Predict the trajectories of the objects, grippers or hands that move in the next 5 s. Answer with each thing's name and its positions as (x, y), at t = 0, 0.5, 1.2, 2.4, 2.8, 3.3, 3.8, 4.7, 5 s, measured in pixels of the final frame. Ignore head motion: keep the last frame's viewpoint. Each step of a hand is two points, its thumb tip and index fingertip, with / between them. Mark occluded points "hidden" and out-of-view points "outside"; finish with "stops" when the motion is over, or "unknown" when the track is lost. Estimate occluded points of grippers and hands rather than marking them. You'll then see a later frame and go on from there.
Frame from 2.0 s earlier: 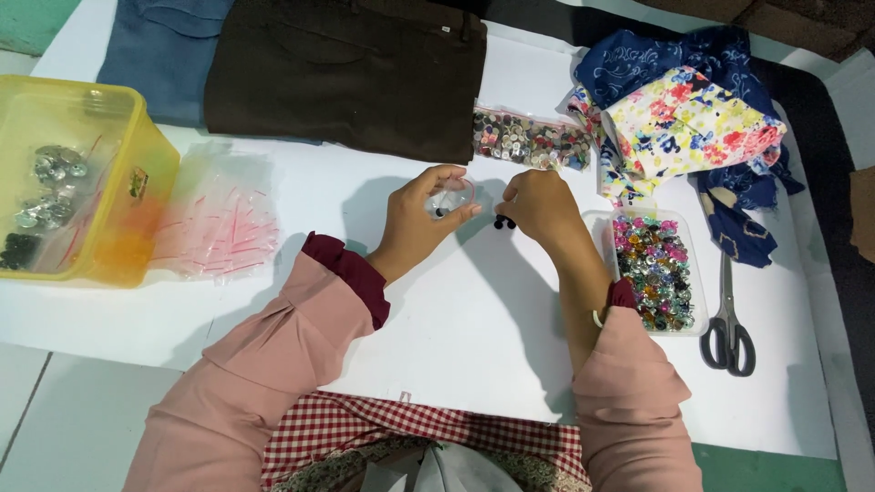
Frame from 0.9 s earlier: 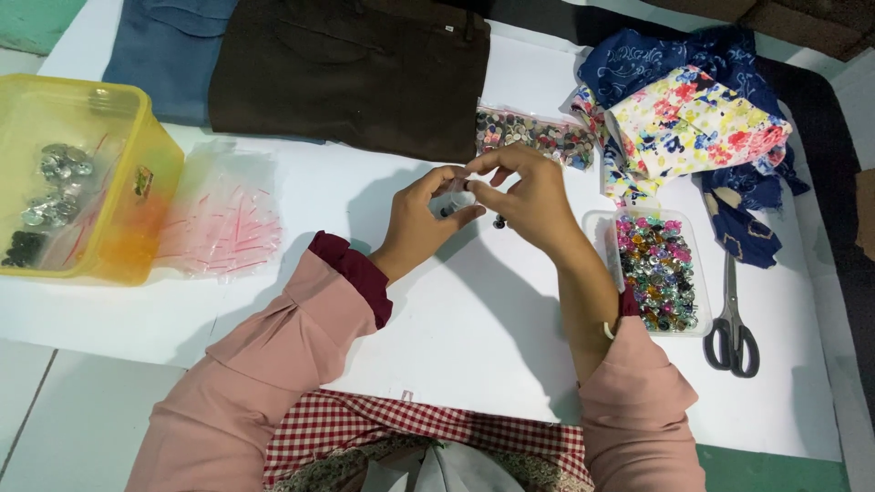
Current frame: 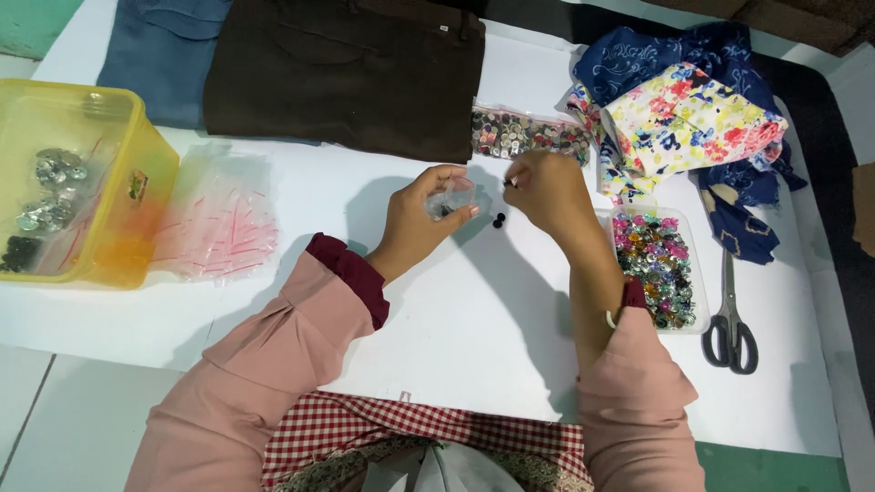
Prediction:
small clear zip bag: (450, 201) (449, 200) (459, 201) (456, 204) (454, 201) (455, 196) (445, 196) (91, 243) outside
small black buttons: (510, 182) (464, 182) hidden hidden hidden hidden hidden hidden hidden
small black buttons: (499, 220) (499, 220) (499, 220) (456, 181) hidden hidden hidden hidden hidden
left hand: (477, 211)/(465, 175) (478, 210)/(463, 174) (464, 207)/(460, 192) (461, 207)/(440, 211) (461, 205)/(437, 211) (463, 203)/(437, 206) (452, 198)/(443, 162) (96, 238)/(73, 231) outside
right hand: (508, 190)/(511, 175) (468, 189)/(466, 172) (487, 191)/(481, 176) (454, 189)/(456, 172) (454, 193)/(453, 179) (454, 182)/(454, 190) (468, 195)/(463, 179) (138, 225)/(119, 218) (46, 214)/(28, 225)

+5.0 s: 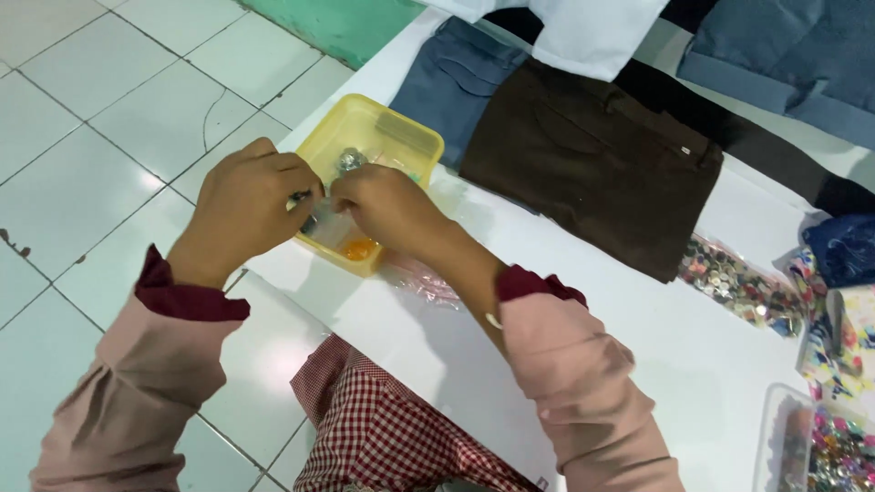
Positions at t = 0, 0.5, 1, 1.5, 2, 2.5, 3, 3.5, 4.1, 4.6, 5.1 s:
left hand: (305, 201)/(310, 196) (306, 222)/(293, 227) (428, 230)/(437, 213) (735, 404)/(748, 410) (819, 458)/(827, 456) (839, 474)/(839, 467) (868, 471)/(856, 467) (716, 332)/(728, 336) (674, 323)/(689, 318) (808, 449)/(826, 449) (821, 457)/(817, 456)
right hand: (352, 206)/(339, 209) (341, 231)/(337, 239) (453, 251)/(434, 247) outside outside outside/(869, 487) outside (750, 373)/(751, 363) (714, 349)/(716, 336) outside outside

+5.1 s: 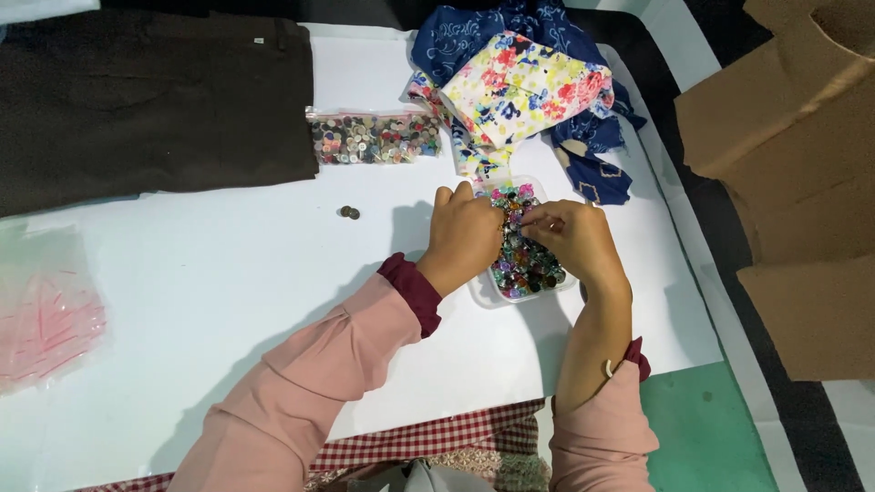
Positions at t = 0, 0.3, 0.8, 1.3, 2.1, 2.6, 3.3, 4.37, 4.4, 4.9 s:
left hand: (492, 230)/(491, 232) (494, 228)/(498, 221) (489, 229)/(487, 222) (492, 232)/(493, 226) (488, 199)/(497, 198) (493, 206)/(504, 200) (330, 228)/(338, 226) (402, 227)/(412, 219) (413, 229)/(424, 220) (512, 206)/(517, 204)
right hand: (526, 233)/(520, 218) (518, 225)/(509, 214) (519, 220)/(511, 208) (515, 224)/(510, 213) (524, 214)/(517, 203) (510, 215)/(509, 201) (482, 201)/(483, 192) (484, 216)/(478, 200) (501, 214)/(497, 199) (536, 232)/(537, 222)

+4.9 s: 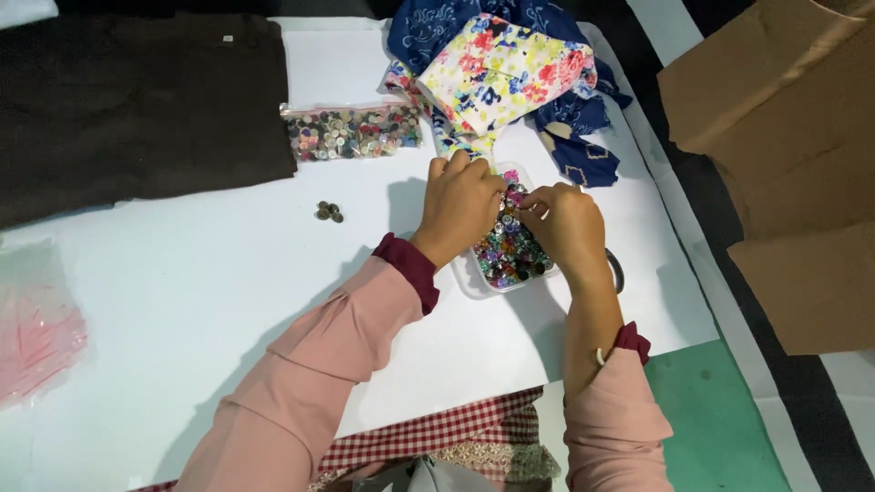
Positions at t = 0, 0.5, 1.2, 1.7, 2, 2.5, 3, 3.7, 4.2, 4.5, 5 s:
left hand: (495, 194)/(500, 191) (496, 190)/(501, 186) (496, 191)/(494, 190) (492, 190)/(494, 187) (493, 190)/(494, 186) (493, 191)/(495, 188) (498, 205)/(489, 198) (306, 221)/(307, 218) (312, 225)/(312, 227) (306, 223)/(306, 220) (317, 222)/(323, 211)
right hand: (522, 220)/(522, 209) (515, 217)/(523, 211) (522, 207)/(526, 206) (521, 209)/(526, 208) (519, 209)/(526, 207) (520, 211)/(526, 211) (519, 207)/(526, 206) (371, 203)/(371, 202) (340, 225)/(340, 224) (344, 226)/(341, 219) (354, 222)/(352, 211)

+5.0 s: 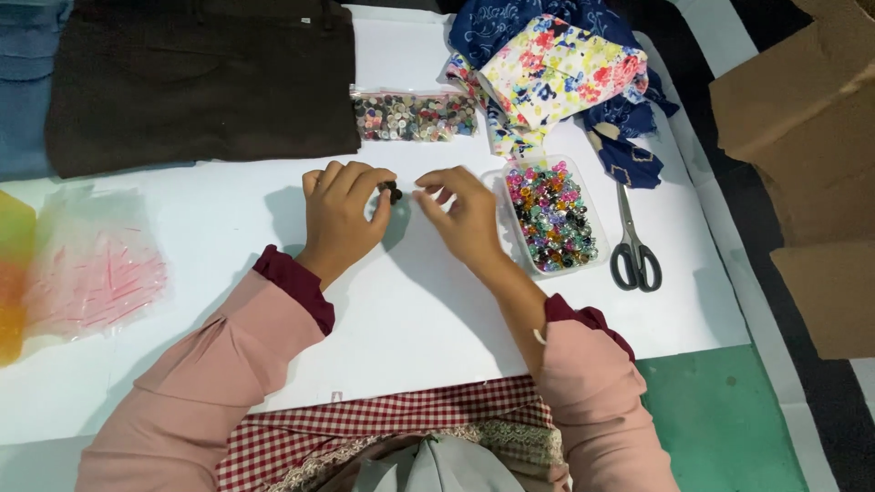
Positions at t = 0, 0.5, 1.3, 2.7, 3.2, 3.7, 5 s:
left hand: (385, 189)/(392, 178) (516, 229)/(527, 221) (559, 218)/(562, 216) (551, 201)/(546, 203) (545, 201)/(550, 192) (546, 197)/(549, 191) (536, 187)/(545, 183)
right hand: (418, 193)/(418, 181) (581, 202)/(586, 187) (569, 225)/(570, 208) (587, 216)/(587, 201) (578, 202)/(575, 192) (560, 200)/(563, 196) (565, 185)/(567, 183)

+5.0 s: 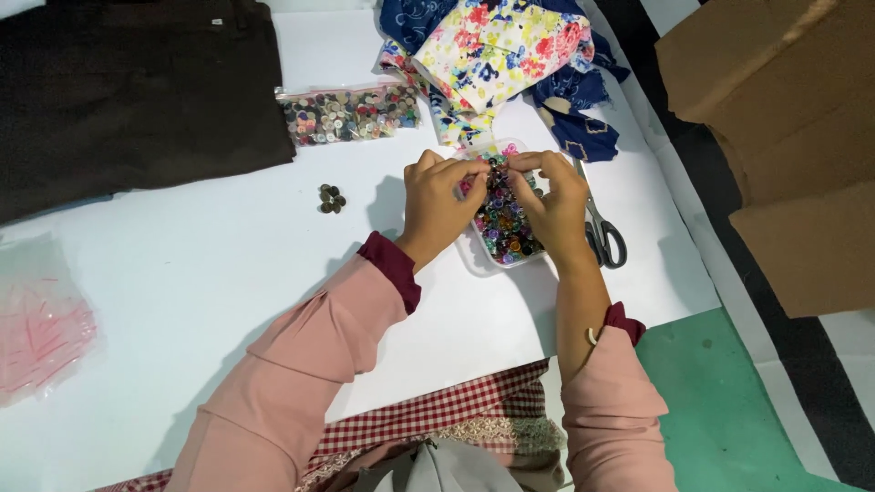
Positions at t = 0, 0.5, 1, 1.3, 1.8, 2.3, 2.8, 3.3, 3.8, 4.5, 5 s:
small clear zip bag: hidden hidden hidden hidden hidden hidden outside outside (221, 243) (286, 202) (300, 205)
left hand: (481, 176)/(490, 172) (353, 198)/(360, 191) (310, 221)/(318, 214) (308, 222)/(315, 211) (203, 235)/(197, 213) outside outside (6, 381)/outside (221, 223)/(225, 219) (289, 200)/(275, 206) (324, 215)/(274, 192)
right hand: (510, 171)/(511, 169) (397, 202)/(395, 180) (345, 207)/(330, 196) (346, 212)/(330, 196) (221, 244)/(195, 231) outside outside outside (220, 211)/(171, 183) (284, 190)/(280, 191) (311, 202)/(294, 197)

